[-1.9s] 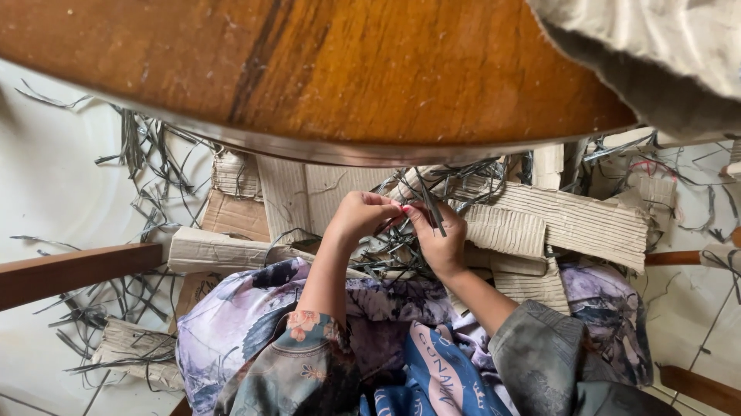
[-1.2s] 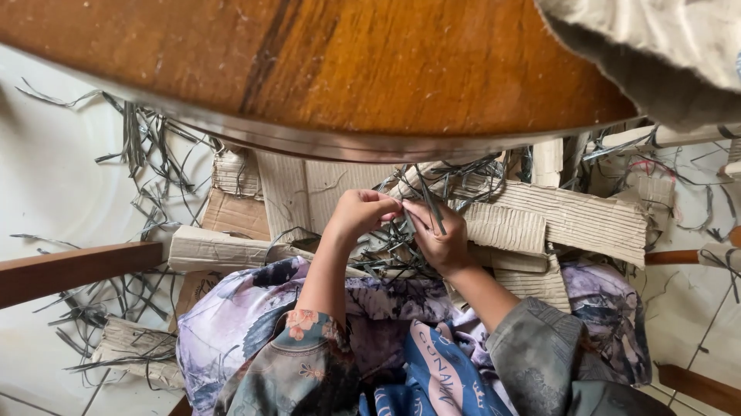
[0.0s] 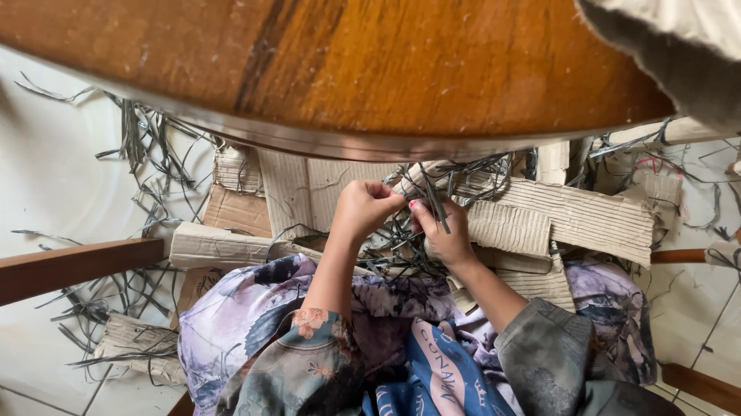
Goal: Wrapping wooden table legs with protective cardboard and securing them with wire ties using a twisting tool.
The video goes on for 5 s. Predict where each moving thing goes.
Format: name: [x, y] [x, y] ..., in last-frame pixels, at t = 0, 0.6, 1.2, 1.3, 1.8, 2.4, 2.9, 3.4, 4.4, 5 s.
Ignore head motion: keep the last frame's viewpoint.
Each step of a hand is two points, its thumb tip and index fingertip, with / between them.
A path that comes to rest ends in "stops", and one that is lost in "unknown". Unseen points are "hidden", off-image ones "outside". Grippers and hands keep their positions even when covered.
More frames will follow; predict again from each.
round-seat wooden chair: [359, 60] [359, 60] [359, 60] [359, 60] [359, 60] outside outside outside outside outside
gray tie strand: [424, 194] [424, 195] [431, 209] [427, 190] [427, 190] [427, 190] [427, 190] [427, 190] hidden hidden
gray tie strand: hidden hidden hidden [449, 230] [543, 181] [587, 197] [493, 155] [371, 186] hidden [557, 127]
left hand: [400, 203]/[398, 205] [394, 205]/[388, 202] [426, 235]/[425, 240] [413, 220]/[415, 232] [423, 183]/[421, 137] [315, 142]/[303, 104] [343, 143]/[343, 90] [58, 132]/[133, 95] [346, 156]/[311, 154] [239, 154]/[214, 156]
right hand: [412, 201]/[412, 210] [423, 219]/[428, 220] [439, 237]/[428, 214] [450, 237]/[457, 242] [530, 179]/[522, 188] [541, 171]/[530, 167] [459, 131]/[441, 122] [315, 179]/[326, 150] [613, 15]/[548, 60] [556, 104]/[470, 99]

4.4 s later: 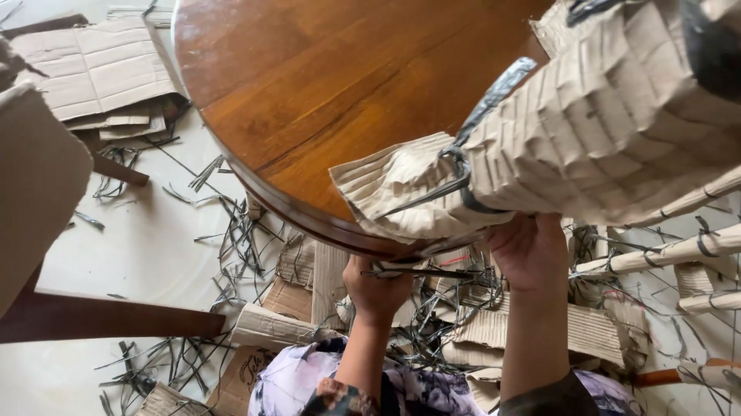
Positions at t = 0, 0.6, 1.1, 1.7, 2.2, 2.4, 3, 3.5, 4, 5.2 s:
round-seat wooden chair: [382, 98] [455, 113] [437, 109] [416, 132] [403, 126] [389, 113] [344, 104] [313, 119] [308, 110] [428, 107]
gray tie strand: hidden [536, 235] [481, 261] [528, 301] [493, 254] [471, 267] [417, 293] [404, 303] hidden hidden
left hand: [408, 250]/[390, 246] [350, 239]/[342, 237] [322, 214]/[305, 226] [467, 262]/[433, 244] [464, 252]/[475, 264] [449, 236]/[456, 232] [327, 229]/[346, 213] [277, 226]/[301, 220] [394, 267]/[384, 279] [423, 289]/[418, 273]
right hand: [553, 191]/[527, 206] [534, 224]/[490, 220] [465, 239]/[453, 236] [495, 284]/[490, 282] [447, 253]/[456, 250] [436, 271]/[445, 264] [384, 306]/[395, 286] [366, 305]/[376, 295] [492, 191]/[456, 180] [575, 220]/[531, 203]

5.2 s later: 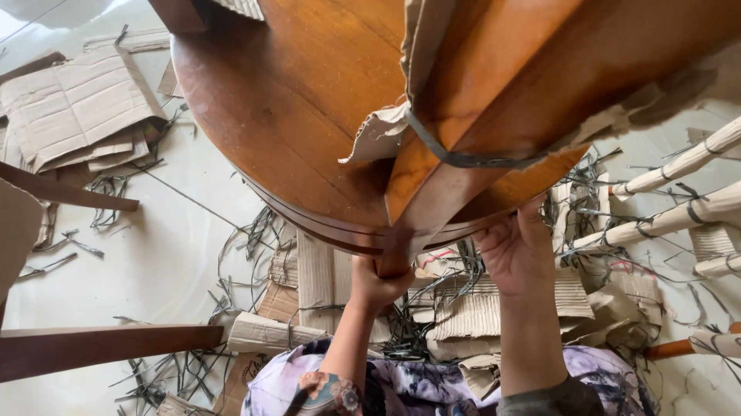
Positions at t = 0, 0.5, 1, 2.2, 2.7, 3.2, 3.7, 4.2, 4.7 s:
round-seat wooden chair: [370, 104] [405, 153] stops
long corrugated cardboard strip: [486, 298] [486, 298] [486, 298] [604, 248] [529, 237] [522, 240] [522, 230] [509, 286] [357, 297]
gray tie strand: hidden [566, 307] [523, 270] [604, 290] [521, 309] [469, 303] [471, 300] [524, 362] [555, 340]
left hand: [405, 283]/[398, 267] [423, 364]/[396, 367] [480, 327]/[479, 320] [460, 334]/[443, 337] [437, 357]/[437, 328] [441, 346]/[435, 322] [451, 325]/[451, 301] [495, 299]/[491, 279] [332, 295]/[313, 307]
right hand: [541, 200]/[497, 186] [531, 302]/[530, 303] [493, 271]/[493, 267] [571, 266]/[564, 286] [509, 296]/[515, 287] [465, 301]/[478, 279] [478, 290]/[476, 282] [506, 332]/[515, 296] [507, 299]/[497, 296]

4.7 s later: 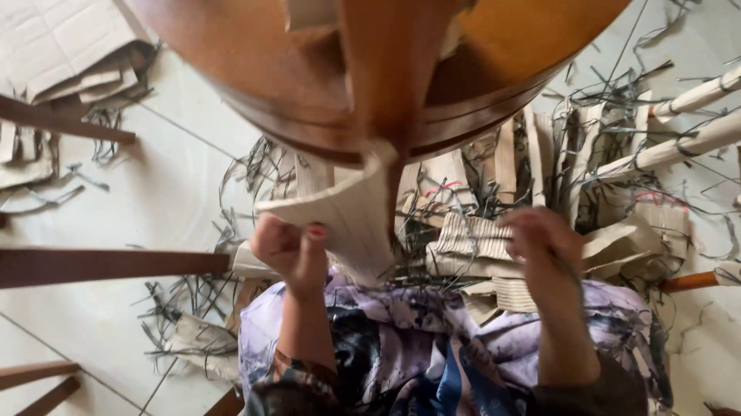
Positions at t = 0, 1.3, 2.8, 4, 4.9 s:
long corrugated cardboard strip: [347, 220] [362, 245] [384, 197] [379, 190] [384, 185]
gray tie strand: [562, 266] [412, 232] [434, 190] [340, 191] [405, 196]
left hand: [320, 216]/[303, 230] [311, 246]/[328, 237] [367, 189]/[356, 176] [348, 194]/[366, 194] [392, 205]/[404, 206]
right hand: [513, 223]/[502, 221] [408, 232]/[418, 229] [446, 184]/[448, 184] [398, 182]/[421, 184] [411, 227]/[409, 204]

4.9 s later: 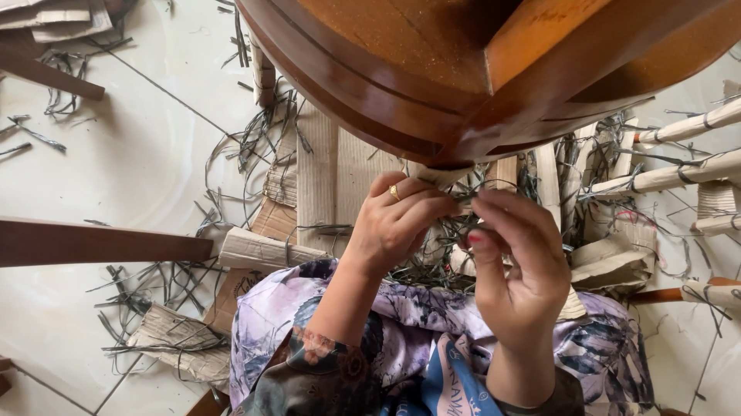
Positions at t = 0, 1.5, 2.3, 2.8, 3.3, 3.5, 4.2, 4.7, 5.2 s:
long corrugated cardboard strip: [438, 183] [387, 176] stops
gray tie strand: [465, 196] [427, 201] [408, 201] [417, 184] [409, 181] [411, 181] [414, 197] [395, 177] [408, 174]
left hand: [443, 205]/[455, 207] [435, 214]/[438, 217] [385, 188]/[395, 199] [378, 145]/[397, 162] [417, 191]/[405, 180] [420, 184]/[411, 184] [423, 194]/[411, 188] [410, 189]/[408, 194] [408, 186]/[409, 180]
right hand: [478, 232]/[479, 206] [445, 224]/[443, 218] [426, 215]/[442, 221] [437, 210]/[451, 225] [422, 218]/[439, 225] [419, 227]/[439, 231] [396, 232]/[418, 236] [408, 203]/[420, 193] [422, 186]/[416, 194]

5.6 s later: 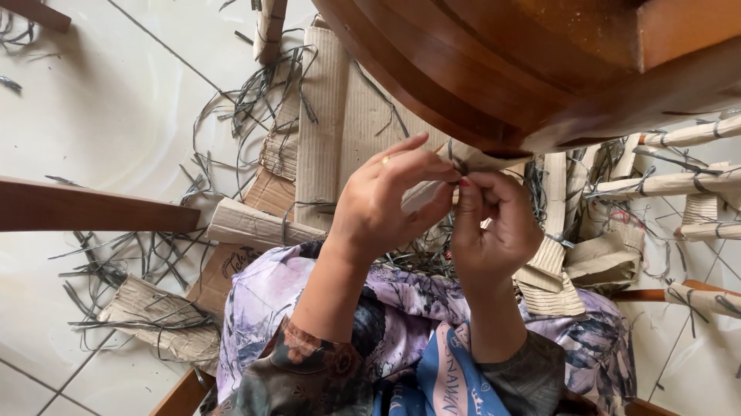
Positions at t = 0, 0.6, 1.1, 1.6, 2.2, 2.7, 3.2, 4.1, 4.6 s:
gray tie strand: [456, 164] [451, 165] [454, 171] [452, 181] [454, 171] stops
gray tie strand: hidden hidden hidden hidden hidden [411, 258] [441, 226] [440, 177] [438, 219]
left hand: [450, 180]/[437, 162] [450, 175]/[428, 155] [449, 189]/[416, 137] [427, 185]/[409, 165] [405, 175]/[393, 143] [387, 201]/[372, 181] [421, 238]/[414, 222] [417, 174]/[413, 166] [436, 236]/[431, 229]
right hand: [470, 183]/[473, 177] [464, 176]/[462, 179] [468, 187]/[463, 191] [474, 193]/[481, 184] [497, 197]/[501, 193] [419, 249]/[413, 258] [472, 222]/[453, 234] [454, 172]/[458, 184] [442, 228]/[441, 223]

